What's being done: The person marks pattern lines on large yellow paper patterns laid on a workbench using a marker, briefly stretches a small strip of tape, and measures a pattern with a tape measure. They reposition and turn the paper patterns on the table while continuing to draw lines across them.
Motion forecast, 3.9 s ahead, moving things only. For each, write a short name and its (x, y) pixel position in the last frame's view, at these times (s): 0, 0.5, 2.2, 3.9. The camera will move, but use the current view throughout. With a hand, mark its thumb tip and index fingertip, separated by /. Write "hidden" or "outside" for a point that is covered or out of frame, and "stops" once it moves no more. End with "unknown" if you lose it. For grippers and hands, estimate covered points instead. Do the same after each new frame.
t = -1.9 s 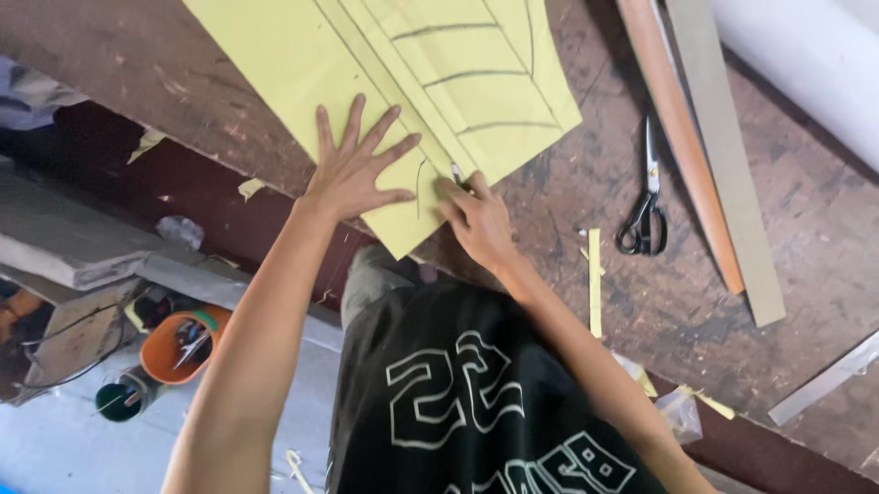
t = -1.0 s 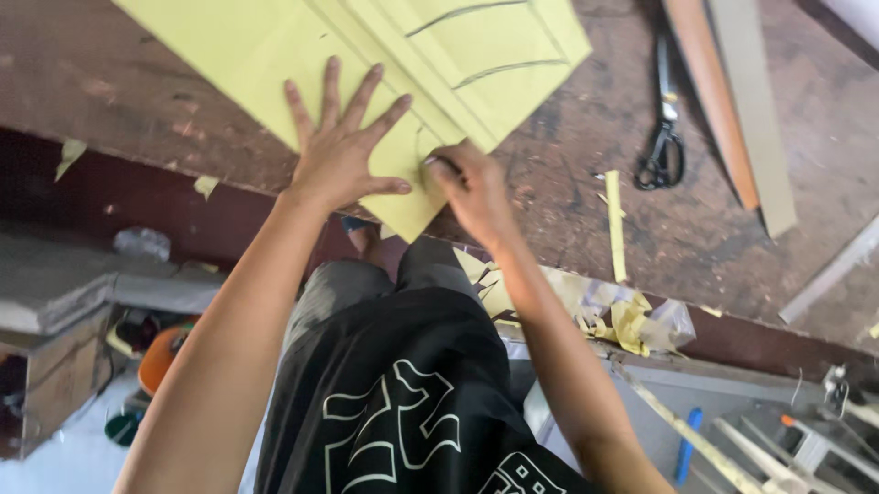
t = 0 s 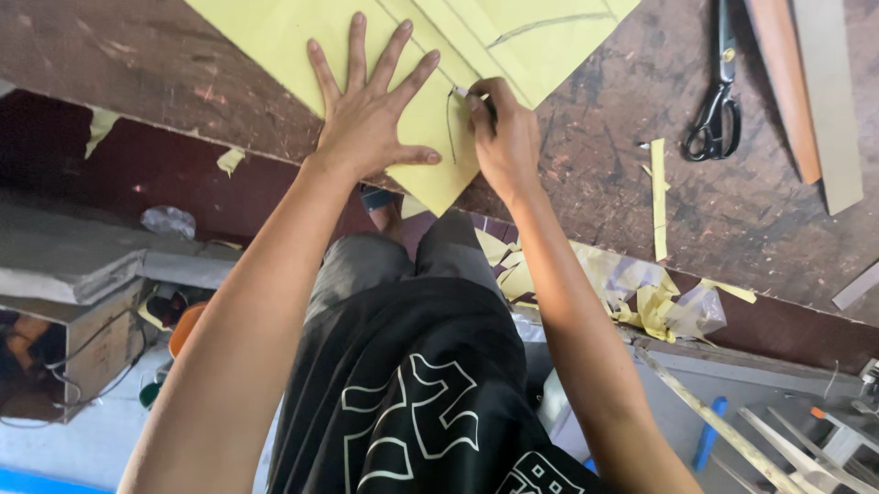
black peel-off marker pencil: (478, 100) (477, 97) (455, 208) (455, 216)
large yellow paper pattern: (426, 55) (438, 98) hidden hidden
right hand: (475, 98)/(475, 92) (472, 93)/(473, 87) (452, 201)/(450, 199) (459, 212)/(456, 207)

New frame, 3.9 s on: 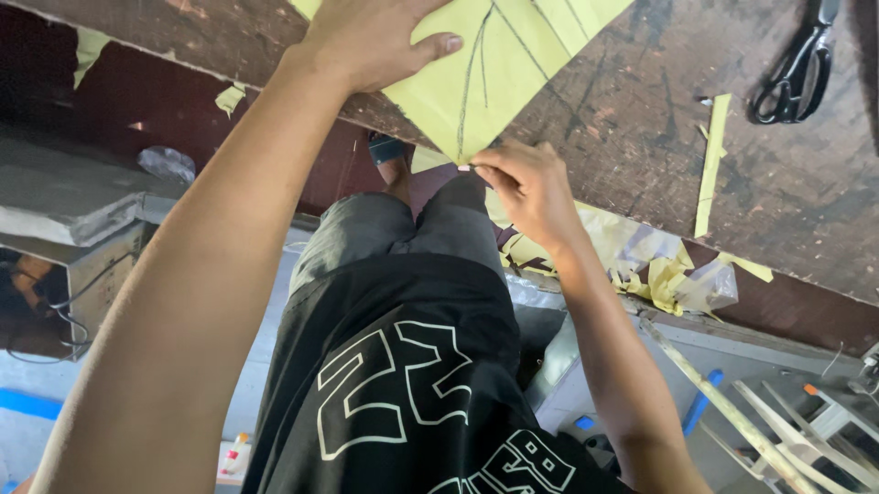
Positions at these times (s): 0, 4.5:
black peel-off marker pencil: (479, 172) (581, 8)
right hand: (484, 168)/(481, 161) (558, 7)/(542, 6)

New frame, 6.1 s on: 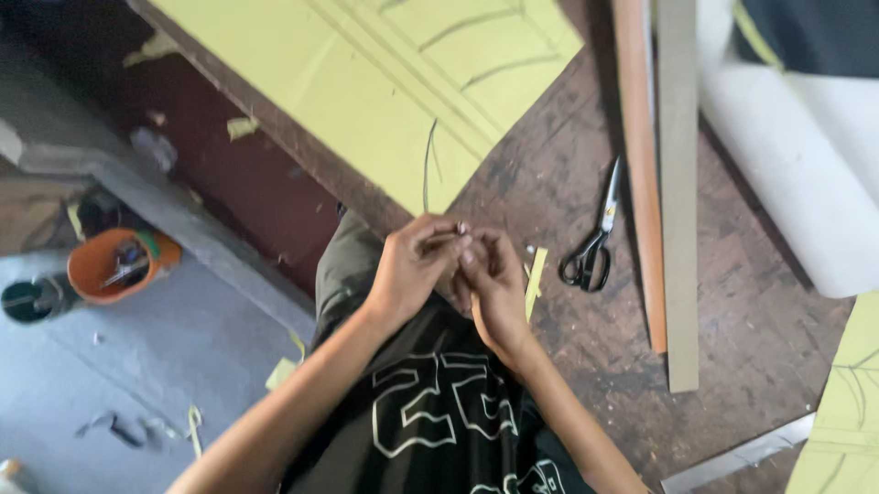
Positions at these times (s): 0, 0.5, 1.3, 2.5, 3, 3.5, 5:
black peel-off marker pencil: (464, 239) (464, 218) (498, 226) (530, 253) (521, 231) (516, 234) (514, 233)
left hand: (464, 239)/(466, 226) (459, 230)/(457, 206) (496, 246)/(498, 218) (513, 273)/(519, 242) (494, 236)/(498, 218) (505, 244)/(507, 227) (474, 248)/(471, 236)
right hand: (468, 249)/(470, 232) (468, 216)/(465, 202) (508, 228)/(511, 224) (539, 252)/(528, 236) (528, 235)/(519, 224) (521, 241)/(519, 232) (517, 230)/(508, 223)

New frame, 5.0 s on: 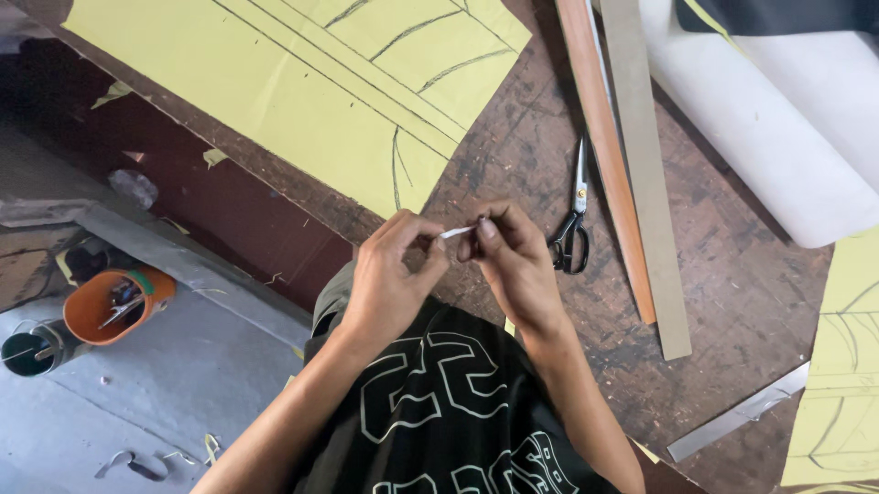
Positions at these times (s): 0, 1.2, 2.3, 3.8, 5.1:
black peel-off marker pencil: (481, 229) (497, 214) (481, 206) (476, 216) (451, 222)
thin white paper strip: (457, 232) (434, 210) (390, 219) (349, 238) (297, 258)
left hand: (442, 249)/(438, 237) (375, 228)/(376, 221) (300, 248)/(299, 246) (226, 273)/(226, 272) (152, 307)/(148, 304)
right hand: (482, 225)/(474, 220) (498, 209)/(489, 203) (488, 197)/(478, 194) (477, 211)/(471, 208) (458, 213)/(445, 216)

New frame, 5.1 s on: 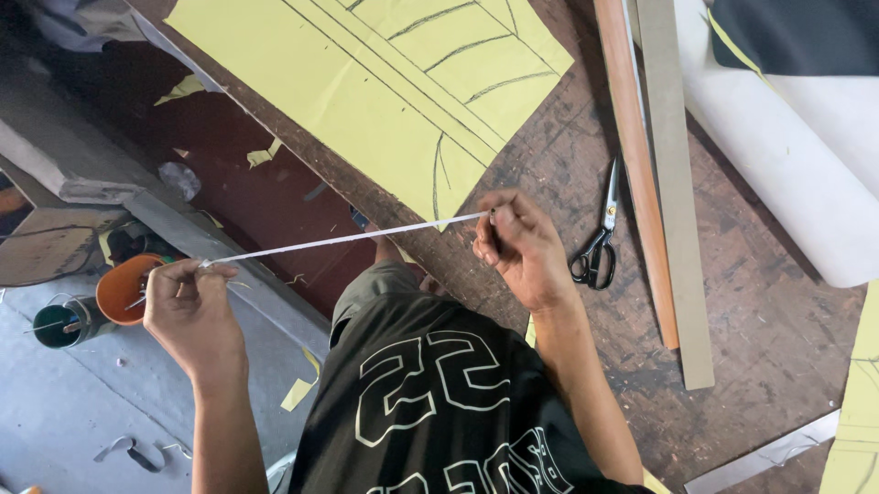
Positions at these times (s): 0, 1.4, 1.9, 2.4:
black peel-off marker pencil: (492, 220) (441, 125) (434, 121) (432, 121)
large yellow paper pattern: (385, 75) (423, 114) (456, 132) hidden
left hand: (208, 272)/(206, 268) (381, 150)/(375, 83) (394, 164)/(372, 130) unknown
right hand: (500, 211)/(487, 213) (437, 133)/(435, 119) (431, 126)/(428, 113) (428, 125)/(424, 116)

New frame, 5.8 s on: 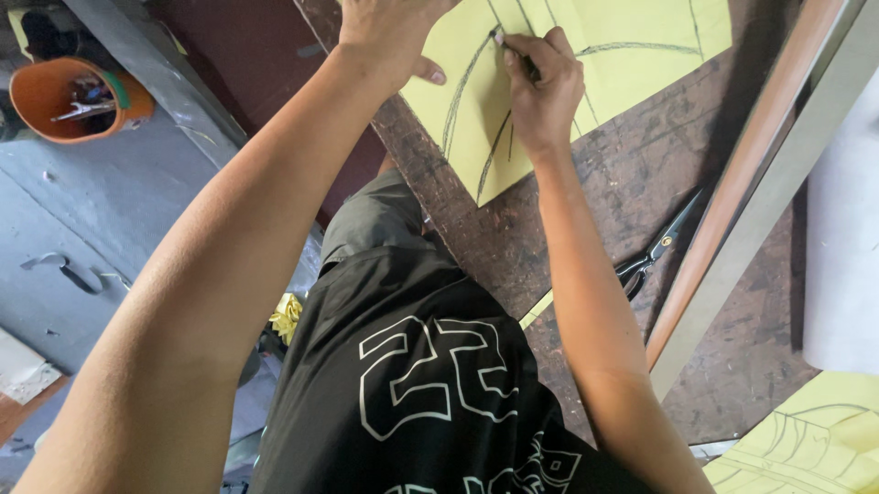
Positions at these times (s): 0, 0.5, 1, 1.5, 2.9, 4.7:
black peel-off marker pencil: (514, 51) (472, 169) (505, 53) outside (458, 55) (440, 118)
large yellow paper pattern: hidden hidden (535, 21) outside (542, 23) (541, 29)
right hand: (508, 54)/(508, 41) (467, 171)/(463, 164) (499, 55)/(503, 43) outside (449, 47)/(446, 41) (430, 116)/(430, 111)

